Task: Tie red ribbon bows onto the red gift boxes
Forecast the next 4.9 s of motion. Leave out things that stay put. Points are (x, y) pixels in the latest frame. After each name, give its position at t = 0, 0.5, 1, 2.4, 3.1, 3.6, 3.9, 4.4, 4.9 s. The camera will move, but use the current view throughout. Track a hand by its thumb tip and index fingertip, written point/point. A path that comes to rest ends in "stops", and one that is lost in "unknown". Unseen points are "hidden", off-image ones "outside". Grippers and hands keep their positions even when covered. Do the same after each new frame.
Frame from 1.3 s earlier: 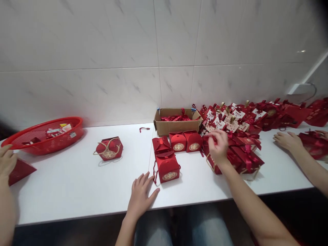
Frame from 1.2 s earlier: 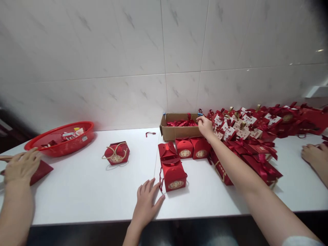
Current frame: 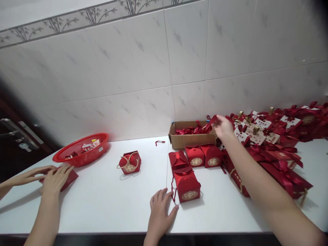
red gift box with red cord handles: (187, 185) (187, 185) (187, 185) (187, 185) (187, 185) (187, 185) (187, 185) (187, 185) (193, 191)
red satin ribbon: (211, 123) outside outside outside outside outside outside (256, 244) (224, 201)
left hand: (174, 205)/(173, 193) outside/(203, 232) outside unknown
right hand: (218, 117)/(214, 117) outside (289, 241)/outside outside outside outside (283, 229)/(274, 221) (244, 211)/(240, 214) (215, 187)/(220, 197)

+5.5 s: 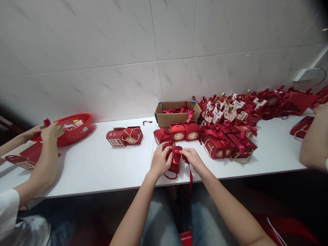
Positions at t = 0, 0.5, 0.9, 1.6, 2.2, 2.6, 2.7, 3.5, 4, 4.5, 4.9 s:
red satin ribbon: (189, 167) (184, 163) (179, 151) (175, 156) (173, 157) (173, 159) (173, 159) (163, 149) (165, 150) (166, 147) (168, 148)
left hand: (171, 154)/(173, 149) (170, 143)/(172, 144) (167, 148)/(166, 144) (159, 152)/(158, 149) (160, 152)/(159, 148) (158, 147)/(160, 149) (160, 147)/(161, 149) (137, 139)/(135, 140) (123, 145)/(124, 145) (131, 148)/(129, 150) (127, 145)/(126, 146)
right hand: (179, 151)/(183, 157) (177, 143)/(175, 142) (177, 125)/(176, 128) (169, 147)/(171, 151) (166, 148)/(171, 154) (166, 150)/(167, 154) (166, 150)/(167, 154) (180, 151)/(181, 148) (191, 158)/(193, 162) unknown

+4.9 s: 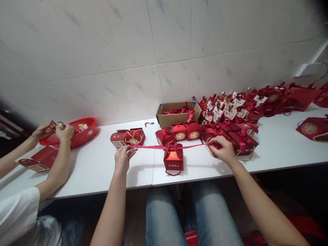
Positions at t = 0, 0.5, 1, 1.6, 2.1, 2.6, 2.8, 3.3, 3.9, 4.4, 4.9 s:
red gift box with red cord handles: (174, 158) (174, 158) (174, 158) (175, 161) (178, 163) (178, 163) (178, 164) (176, 163) stops
red satin ribbon: (169, 148) (169, 146) (166, 144) (167, 137) (168, 137) (167, 135) (166, 134) (166, 134) (165, 133) (166, 127) (170, 126)
left hand: (130, 145)/(130, 146) (128, 136)/(127, 138) (136, 123)/(133, 124) (159, 110)/(156, 113) (162, 112)/(159, 116) (160, 106)/(157, 110) (161, 104)/(158, 107) (164, 105)/(162, 109) (161, 106)/(160, 108) (171, 109)/(170, 111) (170, 117)/(168, 118)
right hand: (210, 145)/(209, 144) (215, 138)/(219, 137) (210, 119)/(209, 116) (184, 107)/(183, 105) (184, 104)/(185, 103) (182, 113)/(181, 112) (181, 113)/(180, 113) (182, 112)/(183, 110) (180, 112)/(181, 111) (168, 122)/(167, 123) (172, 117)/(170, 118)

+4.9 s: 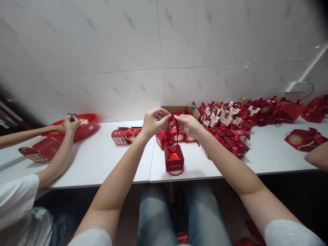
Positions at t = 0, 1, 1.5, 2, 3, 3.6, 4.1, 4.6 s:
red satin ribbon: (171, 124) (173, 131) (173, 131) (174, 135) (174, 153) (176, 153) (178, 156) (181, 154)
left hand: (172, 117)/(170, 117) (173, 127)/(177, 126) (171, 126)/(172, 127) (156, 130)/(157, 130) (139, 158)/(140, 160) (158, 155)/(156, 150) (175, 155)/(176, 152) (175, 157)/(176, 153)
right hand: (174, 117)/(172, 118) (177, 132)/(175, 134) (176, 128)/(173, 128) (189, 134)/(189, 135) (213, 158)/(215, 162) (193, 156)/(194, 155) (181, 156)/(185, 167) (185, 151)/(187, 157)

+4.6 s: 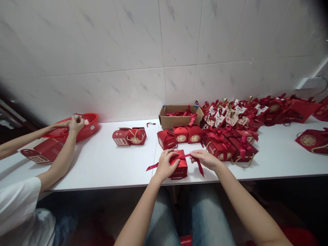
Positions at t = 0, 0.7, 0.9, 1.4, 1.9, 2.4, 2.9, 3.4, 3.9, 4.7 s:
red satin ribbon: (184, 156) (179, 149) (179, 150) (179, 153) (178, 153) (178, 155) (178, 148) (178, 150) (179, 153) (179, 157)
left hand: (178, 159)/(179, 155) (180, 148)/(179, 147) (180, 148)/(179, 149) (178, 148)/(178, 149) (170, 153)/(168, 152) (171, 153)/(166, 156) (178, 142)/(178, 140) (175, 149)/(174, 151) (176, 154)/(176, 154) (174, 155)/(177, 155)
right hand: (189, 154)/(191, 160) (181, 152)/(178, 148) (181, 152)/(180, 149) (179, 155)/(175, 156) (178, 155)/(175, 154) (177, 153)/(177, 155) (176, 153)/(180, 159) (177, 153)/(177, 154) (179, 153)/(181, 150) (178, 156)/(178, 157)

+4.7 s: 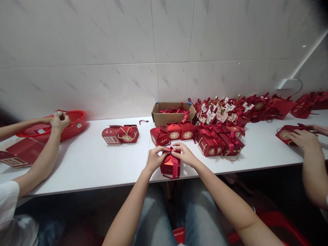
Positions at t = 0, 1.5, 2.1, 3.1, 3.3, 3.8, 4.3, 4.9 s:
left hand: (167, 152)/(170, 152) (167, 153)/(170, 152) (165, 154)/(169, 152) (164, 154)/(168, 154) (165, 155)/(167, 155) (166, 156)/(166, 154) (169, 154)/(165, 157) (170, 150)/(166, 153)
right hand: (171, 153)/(171, 154) (178, 152)/(177, 149) (169, 150)/(170, 149) (173, 155)/(166, 157) (173, 155)/(166, 158) (174, 156)/(167, 160) (175, 156)/(167, 160) (174, 156)/(168, 156)

